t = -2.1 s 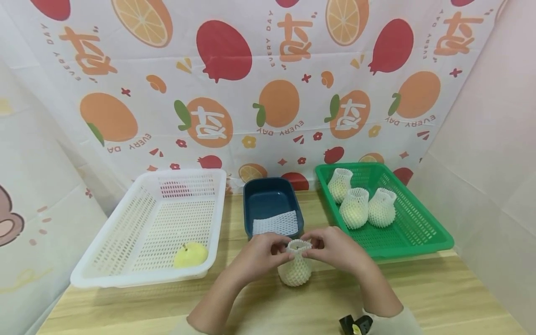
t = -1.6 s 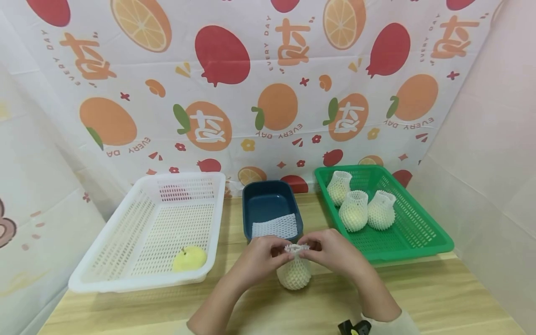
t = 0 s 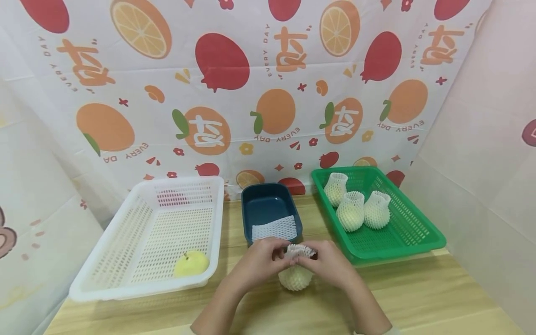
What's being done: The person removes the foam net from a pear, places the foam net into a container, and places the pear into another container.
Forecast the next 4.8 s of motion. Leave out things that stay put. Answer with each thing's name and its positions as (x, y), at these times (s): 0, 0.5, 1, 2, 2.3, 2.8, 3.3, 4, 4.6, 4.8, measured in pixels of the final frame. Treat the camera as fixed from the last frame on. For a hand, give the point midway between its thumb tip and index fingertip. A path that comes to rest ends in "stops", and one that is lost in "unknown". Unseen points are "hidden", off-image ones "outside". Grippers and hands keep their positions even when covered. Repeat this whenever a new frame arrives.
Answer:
white foam net: (297, 262) (299, 259) (299, 255) (301, 246) (300, 242) (301, 238) (302, 233) (277, 232) (284, 214) (285, 207)
left hand: (281, 258) (281, 261) (280, 252) (279, 246) (275, 244) (278, 242) (280, 240) (263, 218) (262, 223) (278, 236)
right hand: (278, 258) (280, 249) (284, 253) (283, 244) (281, 241) (277, 246) (275, 244) (269, 246) (285, 213) (286, 207)

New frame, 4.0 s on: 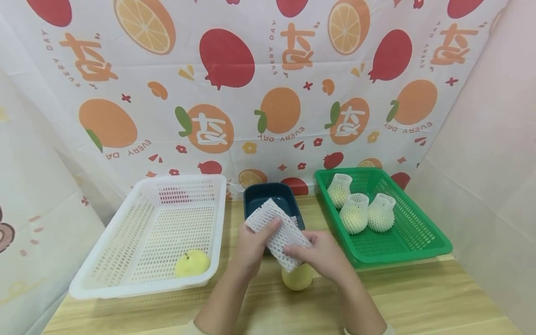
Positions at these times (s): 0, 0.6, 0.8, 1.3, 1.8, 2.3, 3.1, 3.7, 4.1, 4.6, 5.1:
white foam net: (279, 234) (286, 216) (288, 209) (279, 205) (271, 205) (267, 210) (269, 210) stops
left hand: (265, 219) (265, 223) (281, 238) (293, 271) (286, 276) stops
right hand: (271, 248) (287, 215) (289, 208) (281, 206) (270, 204) (265, 201) (267, 200) (277, 236) (280, 260) stops

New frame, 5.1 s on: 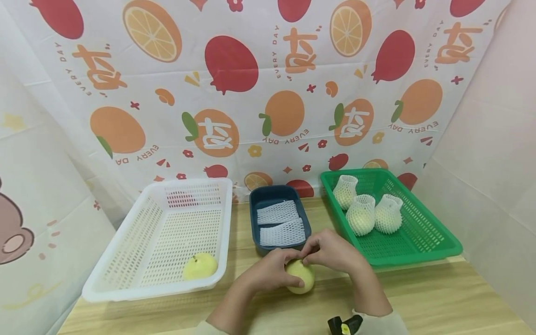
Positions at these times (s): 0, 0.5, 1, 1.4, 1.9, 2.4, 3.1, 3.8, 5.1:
yellow pear: (300, 276) (299, 276) (298, 278) (297, 283) (299, 273) (299, 265) (290, 249) (279, 250) (258, 245)
left hand: (293, 275) (293, 275) (290, 277) (286, 281) (291, 270) (291, 262) (277, 239) (265, 244) (250, 238)
right hand: (287, 262) (287, 262) (285, 262) (285, 267) (284, 255) (285, 248) (278, 237) (260, 247) (241, 249)

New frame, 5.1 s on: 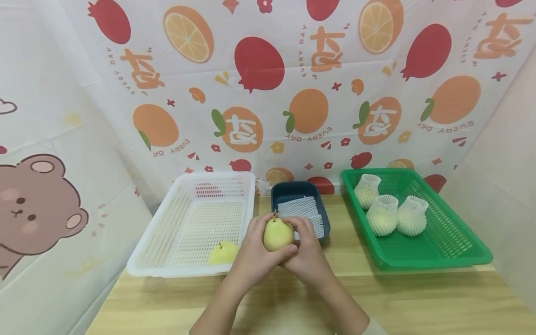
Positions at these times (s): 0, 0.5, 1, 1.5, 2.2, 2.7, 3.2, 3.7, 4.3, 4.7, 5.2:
yellow pear: (278, 235) (213, 232) (195, 246) (198, 255) stops
yellow pear: (382, 220) (382, 220) (382, 220) (382, 220) (382, 220) (382, 220) (381, 219) (381, 219) (372, 199) (344, 225) (320, 255)
white foam net: (384, 213) (384, 213) (384, 213) (384, 213) (384, 213) (384, 213) (381, 213) (381, 212) (372, 193) (345, 219) (320, 248)
left hand: (271, 229) (207, 226) (187, 244) (189, 255) (196, 247) (197, 243) (198, 224) (244, 244) (286, 236) (302, 230) (303, 233)
right hand: (262, 238) (215, 246) (203, 272) (206, 273) (295, 219) (367, 191) (370, 205) (374, 206) (365, 185) (336, 208) (307, 237)

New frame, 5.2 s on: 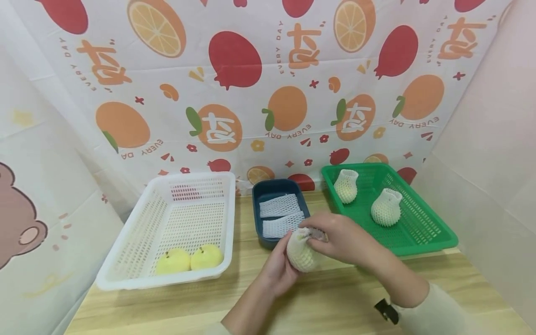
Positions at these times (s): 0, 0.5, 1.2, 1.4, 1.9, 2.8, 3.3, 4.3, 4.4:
yellow pear: (304, 253) (289, 261) (287, 275) stops
white foam net: (304, 247) (289, 254) (287, 266) (287, 267) (287, 264) (287, 265) (286, 263) (287, 258) (288, 256)
left hand: (286, 232) (273, 240) (263, 254) (260, 256) (261, 260) (272, 255) stops
right hand: (290, 236) (273, 251) (271, 260) (271, 260) (276, 257) (275, 258) (273, 256) stops

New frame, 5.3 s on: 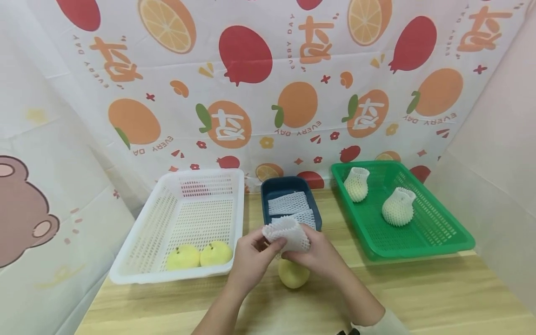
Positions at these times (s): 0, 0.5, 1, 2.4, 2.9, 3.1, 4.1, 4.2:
white foam net: (286, 234) (274, 236) (282, 226) (284, 187) (283, 188) (285, 189) (281, 195) (281, 195)
left hand: (270, 237) (261, 233) (255, 227) (289, 267) (290, 267) unknown
right hand: (268, 242) (256, 250) (283, 221) (284, 181) (283, 178) (282, 177) (272, 197) (273, 194)

